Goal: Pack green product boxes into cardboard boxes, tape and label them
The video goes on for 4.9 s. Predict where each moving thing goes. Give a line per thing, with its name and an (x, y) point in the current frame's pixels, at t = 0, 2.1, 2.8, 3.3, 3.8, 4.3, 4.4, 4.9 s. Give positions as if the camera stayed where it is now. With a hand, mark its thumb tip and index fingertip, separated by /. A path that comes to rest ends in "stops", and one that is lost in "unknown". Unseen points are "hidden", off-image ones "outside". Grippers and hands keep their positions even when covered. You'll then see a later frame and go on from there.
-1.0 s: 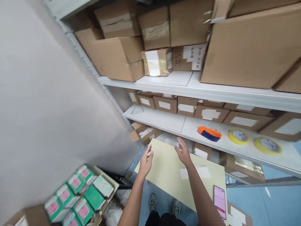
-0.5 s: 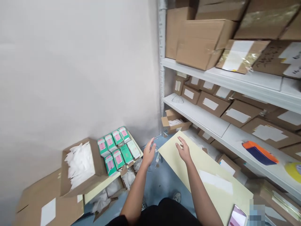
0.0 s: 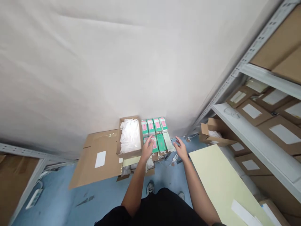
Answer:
green product box with pink picture: (163, 124) (168, 124) (216, 157) (225, 179) (225, 178) (227, 171) (229, 172) (228, 170)
left hand: (153, 140)/(153, 135) (169, 130)/(168, 127) (210, 162)/(211, 158) (220, 182)/(219, 177) (221, 176)/(219, 178) (221, 167)/(234, 170) (222, 167)/(234, 171) (227, 169)/(223, 165)
right hand: (174, 142)/(175, 137) (169, 127)/(170, 127) (214, 162)/(215, 163) (223, 184)/(223, 183) (234, 184)/(228, 181) (228, 171)/(229, 169) (230, 172)/(234, 173) (232, 174)/(234, 175)

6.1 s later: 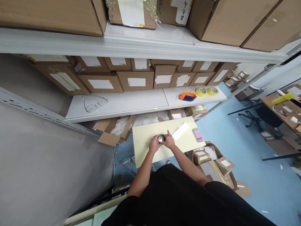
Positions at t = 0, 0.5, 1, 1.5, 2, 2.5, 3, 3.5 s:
mint green bottle: (161, 139) (161, 139) (174, 129) (188, 132) (197, 125) (198, 122) (194, 124) (187, 127)
right hand: (161, 142)/(162, 137) (161, 141)/(163, 137) (176, 125)/(179, 122) (191, 122)/(191, 120) (202, 136)/(195, 118) (200, 134)/(200, 115) (196, 134)/(198, 115) (188, 137)/(189, 117)

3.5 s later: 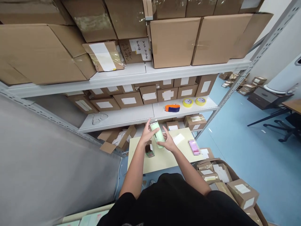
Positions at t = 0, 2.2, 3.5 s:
mint green bottle: (158, 134) (149, 149) hidden
left hand: (158, 128)/(150, 118) (143, 146)/(144, 145) (149, 154)/(148, 149)
right hand: (157, 143)/(163, 126) (152, 146)/(155, 147) (150, 152)/(153, 148)

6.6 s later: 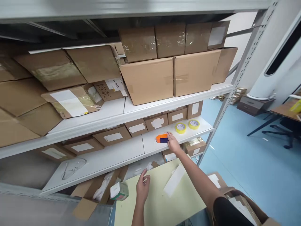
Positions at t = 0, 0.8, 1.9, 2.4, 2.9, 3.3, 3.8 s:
orange and blue tape dispenser: (163, 138) (156, 157) (193, 197) (199, 195) stops
left hand: (149, 176)/(147, 170) (125, 200)/(122, 191) (145, 218)/(141, 209) (156, 215)/(152, 208) outside unknown
right hand: (169, 143)/(166, 135) (159, 165)/(158, 163) (197, 203)/(196, 199) (184, 193)/(181, 184) outside/(148, 217) outside unknown

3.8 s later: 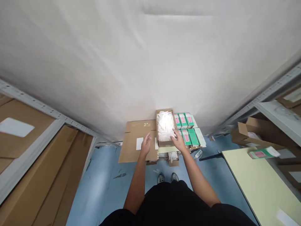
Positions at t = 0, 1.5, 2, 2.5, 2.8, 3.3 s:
brown cardboard carton with white label: (137, 142) (128, 148) (123, 144) (148, 130) (178, 136) (234, 154)
left hand: (151, 137)/(150, 133) (108, 161)/(108, 159) (98, 159)/(100, 154) (116, 148)/(118, 137) (145, 146)/(146, 134) (194, 144)/(197, 135)

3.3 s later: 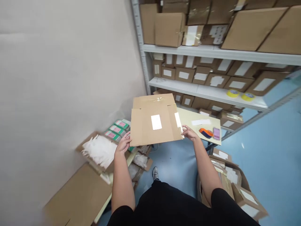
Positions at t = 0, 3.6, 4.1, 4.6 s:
brown cardboard carton with white label: (155, 120) (181, 108) stops
left hand: (132, 139)/(131, 131) (169, 102)/(168, 101) unknown
right hand: (183, 135)/(182, 128) (198, 106)/(195, 107) unknown

